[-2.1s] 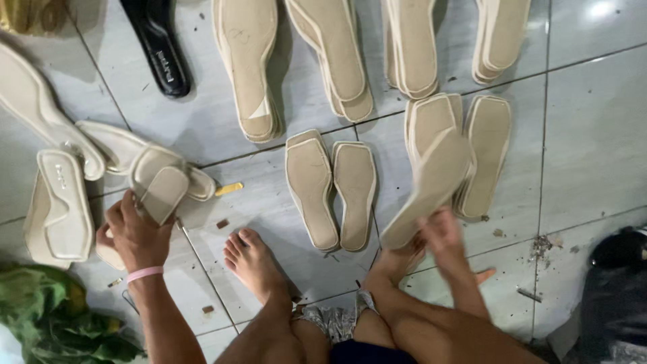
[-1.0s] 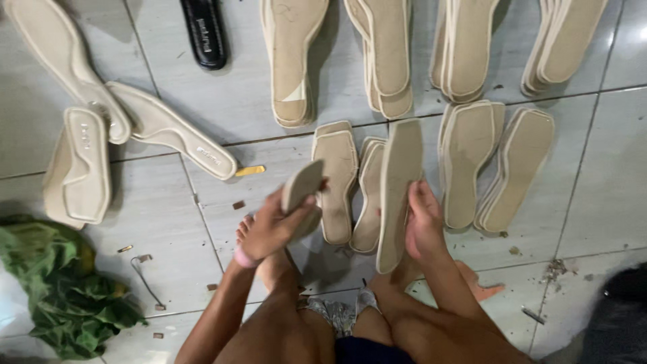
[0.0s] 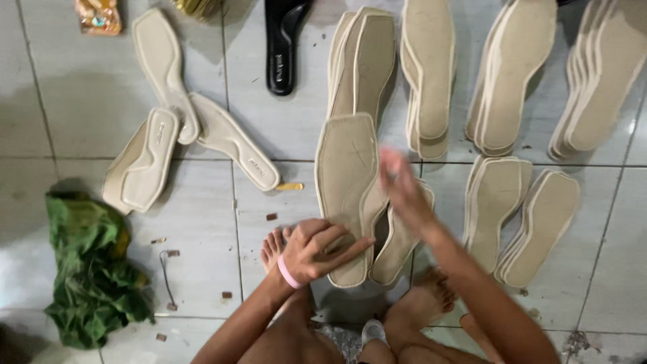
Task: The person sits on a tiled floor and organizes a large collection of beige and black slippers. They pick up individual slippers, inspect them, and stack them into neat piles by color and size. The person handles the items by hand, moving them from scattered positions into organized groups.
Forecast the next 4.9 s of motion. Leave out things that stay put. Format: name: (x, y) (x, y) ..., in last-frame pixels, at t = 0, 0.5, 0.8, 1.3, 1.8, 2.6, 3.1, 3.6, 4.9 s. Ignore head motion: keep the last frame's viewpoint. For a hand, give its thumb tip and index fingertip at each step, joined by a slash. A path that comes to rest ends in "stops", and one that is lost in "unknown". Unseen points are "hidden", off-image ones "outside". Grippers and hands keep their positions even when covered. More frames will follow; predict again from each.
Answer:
beige insole: (347, 192) (425, 212) (513, 82) (513, 82) (513, 82) hidden hidden hidden hidden
beige insole: (235, 142) (235, 142) (235, 142) (274, 163) (370, 201) (510, 91) stops
beige insole: (166, 73) (166, 73) (166, 73) (166, 73) (166, 73) (178, 59) (293, 153) (454, 208) (504, 209)
beige insole: (151, 159) (151, 159) (151, 159) (151, 159) (151, 159) (151, 159) (151, 159) (139, 156) (319, 196)
beige insole: (120, 174) (120, 174) (120, 174) (120, 174) (120, 174) (120, 174) (120, 174) (143, 192) (484, 188)
left hand: (344, 238)/(369, 240) (336, 214)/(331, 188) (340, 208)/(317, 177) (288, 192)/(277, 172) (350, 250)/(344, 213) (206, 91)/(161, 71) (291, 189)/(285, 165) (161, 144)/(106, 148) (314, 193)/(311, 171)
right hand: (385, 173)/(386, 153) (411, 242)/(405, 230) (389, 239)/(397, 216) (384, 243)/(382, 226) (374, 233)/(370, 222) (492, 165)/(496, 153) (381, 209)/(381, 182) (454, 241)/(466, 227) (469, 213)/(476, 188)

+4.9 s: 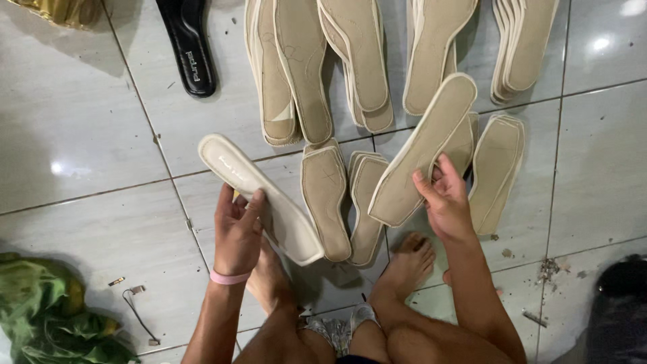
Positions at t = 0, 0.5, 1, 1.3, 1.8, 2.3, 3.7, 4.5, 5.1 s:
beige insole: (261, 199) (245, 189) (229, 189) (222, 185) (249, 189) (315, 204) hidden hidden hidden
beige insole: (423, 150) (465, 159) (399, 177) (379, 198) (366, 218) (377, 207) hidden hidden hidden
stack of beige insoles: (326, 200) (326, 200) (326, 200) (326, 200) (326, 200) (321, 209) (298, 252) (319, 236) (368, 177)
stack of beige insoles: (366, 207) (366, 207) (366, 207) (366, 207) (366, 207) (366, 207) (376, 186) (306, 196) (321, 206)
left hand: (259, 197)/(252, 174) (263, 223)/(266, 216) (278, 208)/(221, 192) (273, 205)/(218, 189) (297, 223)/(242, 194) (332, 229)/(298, 193) (298, 289)/(291, 227) (324, 269)/(338, 230) (321, 199)/(269, 167)
right hand: (419, 177)/(421, 149) (476, 182)/(479, 159) (445, 196)/(454, 186) (403, 227)/(403, 207) (374, 242)/(382, 230) (392, 226)/(397, 203) (371, 209)/(396, 184) (362, 237)/(343, 203) (376, 201)/(390, 179)

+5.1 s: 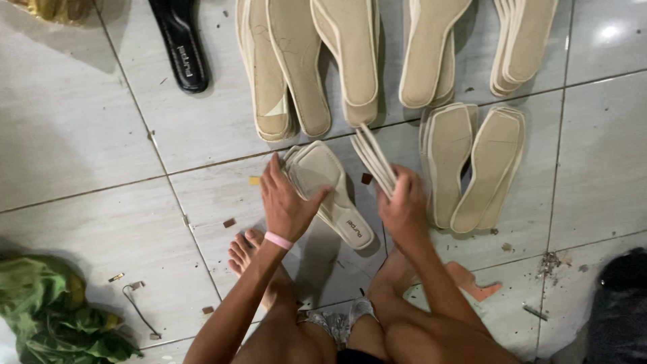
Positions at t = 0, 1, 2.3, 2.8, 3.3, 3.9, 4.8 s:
stack of beige insoles: (378, 164) (342, 186) stops
stack of beige insoles: (329, 194) (260, 205) stops
stack of beige insoles: (448, 164) (448, 164) (481, 150) (486, 145) (471, 135) (490, 145) (492, 142)
stack of beige insoles: (489, 169) (489, 169) (550, 125) (577, 132) (569, 140) (582, 139) (563, 157)
left hand: (326, 187)/(273, 155) (318, 271)/(306, 214) (470, 172)/(481, 142) (474, 164)/(492, 134) (479, 164)/(474, 135) (484, 171)/(503, 141) (524, 185)/(505, 142)
right hand: (384, 189)/(398, 166) (493, 168)/(555, 162) (538, 153)/(580, 131) (555, 159)/(622, 143) (552, 164)/(593, 156) (546, 168)/(599, 146) (542, 166)/(569, 164)

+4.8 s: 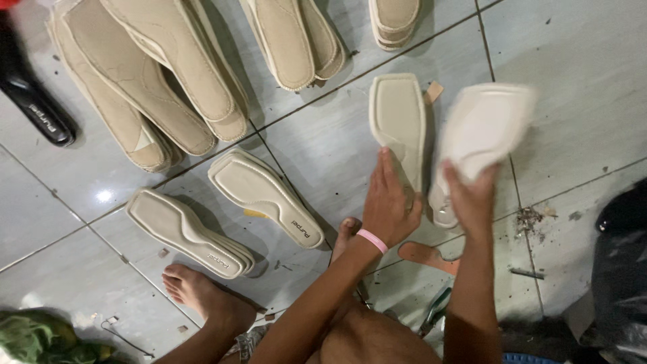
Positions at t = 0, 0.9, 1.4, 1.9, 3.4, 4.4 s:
stack of beige insoles: (398, 136) (324, 165) (329, 153) stops
stack of beige insoles: (477, 147) (403, 140) stops
stack of beige insoles: (293, 36) (293, 36) (321, 25) (288, 6) (242, 93) (261, 82)
stack of beige insoles: (394, 20) hidden hidden (402, 15) (359, 20) (361, 10)
left hand: (417, 195)/(385, 151) (333, 168)/(282, 164) outside outside (266, 133)/(250, 100) (289, 134)/(261, 85)

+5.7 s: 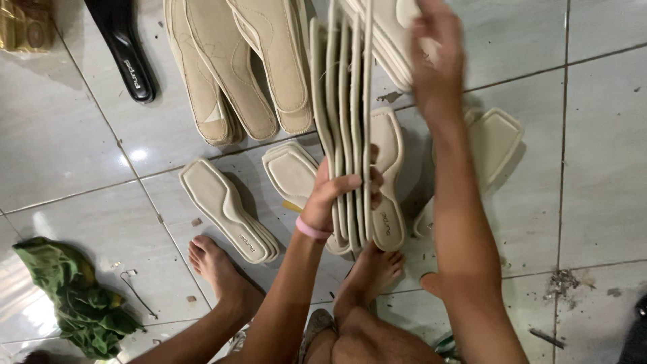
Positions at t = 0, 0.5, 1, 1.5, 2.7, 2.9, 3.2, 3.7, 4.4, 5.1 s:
stack of beige insoles: (346, 126) (630, 62) (598, 25) outside (456, 37) stops
stack of beige insoles: (389, 35) (392, 48) stops
stack of beige insoles: (210, 73) (210, 73) (210, 73) (210, 73) (188, 85) (180, 87) (189, 95) (183, 147) (193, 153) (82, 179)
stack of beige insoles: (278, 59) (278, 59) (278, 59) (278, 59) (259, 65) (255, 69) (240, 62) (230, 86) (227, 83) hidden
left hand: (360, 181)/(369, 149) (441, 103)/(415, 86) outside outside (223, 130)/(128, 106) (219, 131)/(124, 109) (212, 139)/(135, 125) (190, 178)/(187, 161) (203, 197)/(194, 173) (66, 313)/(24, 225)
right hand: (405, 48)/(412, 11) (619, 49)/(626, 35) (554, 28)/(614, 15) (501, 29)/outside (255, 111)/(299, 63) (252, 113)/(290, 72) (263, 126)/(278, 82) (264, 131)/(238, 82) (262, 126)/(246, 78) (215, 150)/(229, 120)

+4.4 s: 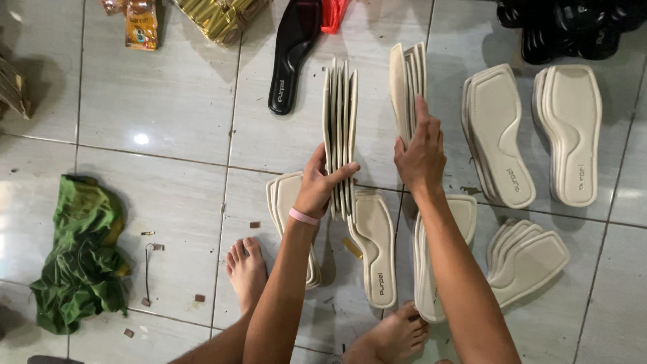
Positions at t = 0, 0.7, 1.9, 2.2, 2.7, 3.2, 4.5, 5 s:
stack of beige insoles: (341, 136) (447, 71) (340, 176) (372, 163) (433, 50) (450, 75) (591, 137) (622, 132)
stack of beige insoles: (409, 96) hidden (351, 89) (357, 92) (357, 92) (357, 92) (426, 94) (503, 79)
left hand: (352, 166)/(345, 149) (419, 142)/(431, 80) (345, 215)/(362, 183) (365, 207)/(364, 162) (371, 92)/(348, 70) (491, 85)/(478, 12) (422, 127)/(431, 87) (519, 99)/(524, 30)
right hand: (397, 141)/(427, 98) (375, 136)/(410, 117) (362, 138)/(359, 104) (388, 175)/(370, 150) (417, 85)/(447, 61) (406, 101)/(438, 74) (555, 152)/(556, 157) (578, 154)/(579, 167)

